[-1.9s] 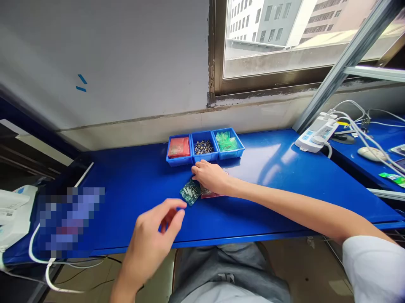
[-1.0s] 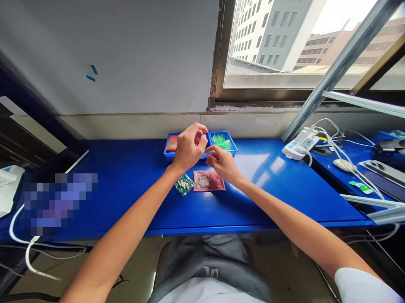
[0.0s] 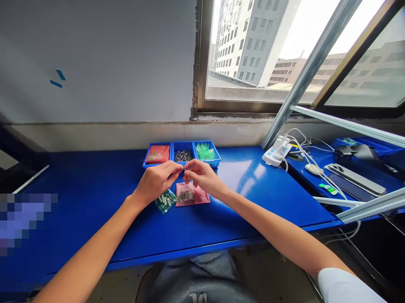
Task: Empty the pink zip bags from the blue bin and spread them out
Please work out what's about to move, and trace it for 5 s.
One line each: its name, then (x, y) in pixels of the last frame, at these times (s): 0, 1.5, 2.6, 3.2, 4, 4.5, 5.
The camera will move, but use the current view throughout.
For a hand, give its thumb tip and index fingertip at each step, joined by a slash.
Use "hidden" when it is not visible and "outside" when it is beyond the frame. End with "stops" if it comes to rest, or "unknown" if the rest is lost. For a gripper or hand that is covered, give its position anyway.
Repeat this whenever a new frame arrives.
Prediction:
pink zip bag with small parts: (192, 194) (192, 194) (192, 194) (192, 194) (192, 187) (185, 182) (184, 173)
small dark screw: (184, 169) (185, 171) (183, 171) (188, 156) hidden hidden hidden
left hand: (178, 171)/(182, 170) (182, 174)/(186, 169) (184, 169)/(183, 167) (169, 165)/(175, 161) (181, 177)/(183, 175) (180, 180)/(184, 173) (182, 175)/(184, 164)
right hand: (183, 172)/(184, 170) (186, 171)/(187, 178) (184, 174)/(182, 178) (188, 158)/(190, 159) (197, 175)/(203, 175) (193, 172)/(191, 171) (189, 175)/(186, 174)

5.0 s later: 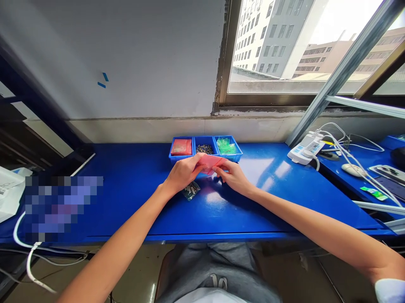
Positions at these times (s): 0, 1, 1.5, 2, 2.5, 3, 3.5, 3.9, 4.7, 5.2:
pink zip bag with small parts: (210, 163) (211, 163) (206, 159) (213, 163) (213, 165) (210, 163) (210, 154) (215, 151) (205, 163) (179, 139)
left hand: (206, 166)/(207, 156) (201, 163)/(206, 158) (200, 156)/(202, 157) (210, 163)/(214, 154) (209, 166)/(217, 157) (207, 161)/(205, 164) (211, 161)/(203, 149) (212, 163)/(206, 141) (202, 149)/(194, 138) (173, 138)/(166, 131)
right hand: (213, 166)/(210, 166) (216, 163)/(216, 153) (213, 165)/(206, 161) (215, 159)/(215, 170) (222, 155)/(218, 170) (216, 162)/(218, 152) (214, 163)/(218, 162) (215, 161)/(213, 162) (211, 168)/(212, 153) (185, 136)/(179, 136)

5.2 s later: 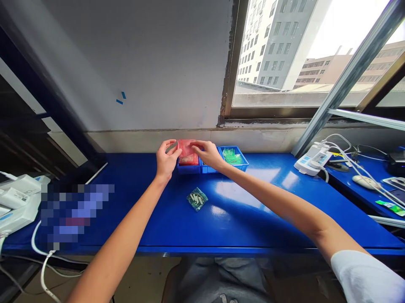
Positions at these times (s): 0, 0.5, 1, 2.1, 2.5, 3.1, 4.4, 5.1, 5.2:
green zip bag with metal parts: (197, 199) (197, 199) (197, 199) (214, 174) (213, 180) (213, 178) (212, 175) stops
left hand: (181, 148)/(175, 142) (183, 156)/(189, 155) (184, 154)/(190, 150) (212, 181)/(209, 171) (209, 180)/(212, 177) (204, 180)/(210, 175) (209, 174)/(209, 175) (210, 178)/(213, 168) (210, 179)/(214, 169)
right hand: (193, 147)/(187, 147) (195, 154)/(194, 156) (192, 167)/(194, 170) (217, 169)/(215, 169) (219, 174)/(212, 175) (224, 177)/(213, 173) (218, 176)/(213, 175) (217, 171)/(222, 179) (217, 170)/(221, 179)

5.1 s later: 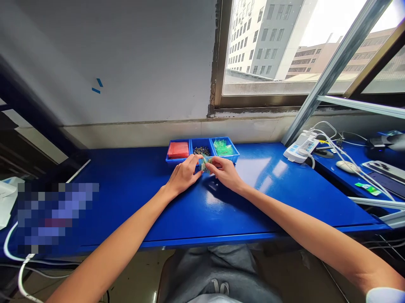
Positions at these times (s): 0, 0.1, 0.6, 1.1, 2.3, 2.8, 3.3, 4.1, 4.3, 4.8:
green zip bag with metal parts: (204, 164) (205, 165) (205, 166) (204, 161) (203, 158) (207, 156) (225, 147) stops
left hand: (201, 170)/(204, 160) (201, 171)/(204, 161) (204, 171)/(201, 173) (204, 167)/(203, 171) (203, 164)/(204, 152) (200, 162)/(205, 156) (201, 167)/(207, 163) (220, 153)/(224, 149) (220, 160)/(223, 153) (202, 166)/(205, 162)
right hand: (207, 163)/(213, 171) (207, 162)/(211, 170) (206, 162)/(209, 169) (208, 162)/(209, 154) (209, 160)/(211, 155) (214, 157)/(213, 159) (231, 147)/(226, 138) (227, 152)/(224, 154) (227, 152)/(225, 156) (227, 151)/(223, 150)

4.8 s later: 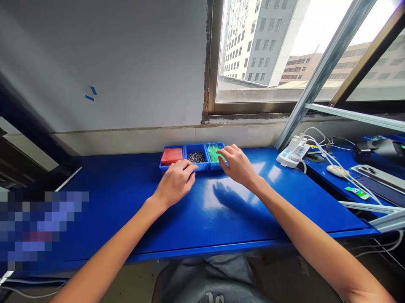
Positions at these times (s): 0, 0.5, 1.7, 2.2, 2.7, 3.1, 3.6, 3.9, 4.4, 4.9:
stack of pink zip bags: (172, 157) (172, 157) (172, 157) (172, 157) (173, 161) (172, 163) (174, 174) (179, 179) (188, 175) (198, 180)
blue plastic bin: (172, 159) (172, 159) (172, 159) (173, 160) (173, 165) (173, 167) (175, 177) (180, 182) (186, 178) (188, 177)
left hand: (195, 173)/(199, 168) (178, 201)/(176, 184) (157, 161)/(158, 164) (156, 156)/(160, 156) (161, 164)/(163, 153) (161, 160)/(162, 150) (159, 159)/(164, 162) (170, 167)/(172, 165) (169, 159)/(181, 154) (185, 180)/(191, 153)
right hand: (220, 158)/(217, 157) (215, 198)/(212, 181) (209, 188)/(199, 179) (207, 179)/(198, 173) (207, 179)/(199, 175) (203, 191)/(194, 188) (201, 191)/(192, 181) (198, 198)/(187, 182) (201, 188)/(193, 172) (199, 193)/(197, 164)

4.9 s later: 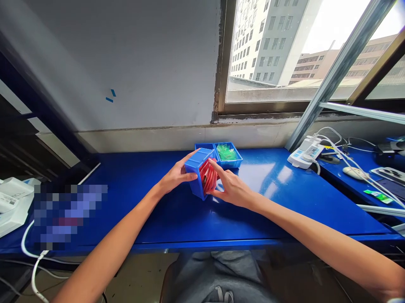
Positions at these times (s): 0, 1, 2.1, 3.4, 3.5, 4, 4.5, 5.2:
stack of pink zip bags: (209, 177) (212, 186) (206, 179) (206, 182) (206, 181) (204, 182) (209, 180) (209, 168)
blue plastic bin: (200, 173) (202, 169) hidden (184, 156) stops
left hand: (198, 176)/(202, 150) (208, 187)/(206, 153) unknown
right hand: (209, 190)/(208, 161) (211, 192)/(208, 177) (216, 183)/(207, 177) (213, 198)/(208, 181) (212, 198)/(207, 181) (211, 198)/(205, 180) (214, 192)/(208, 176) (218, 171)/(218, 157)

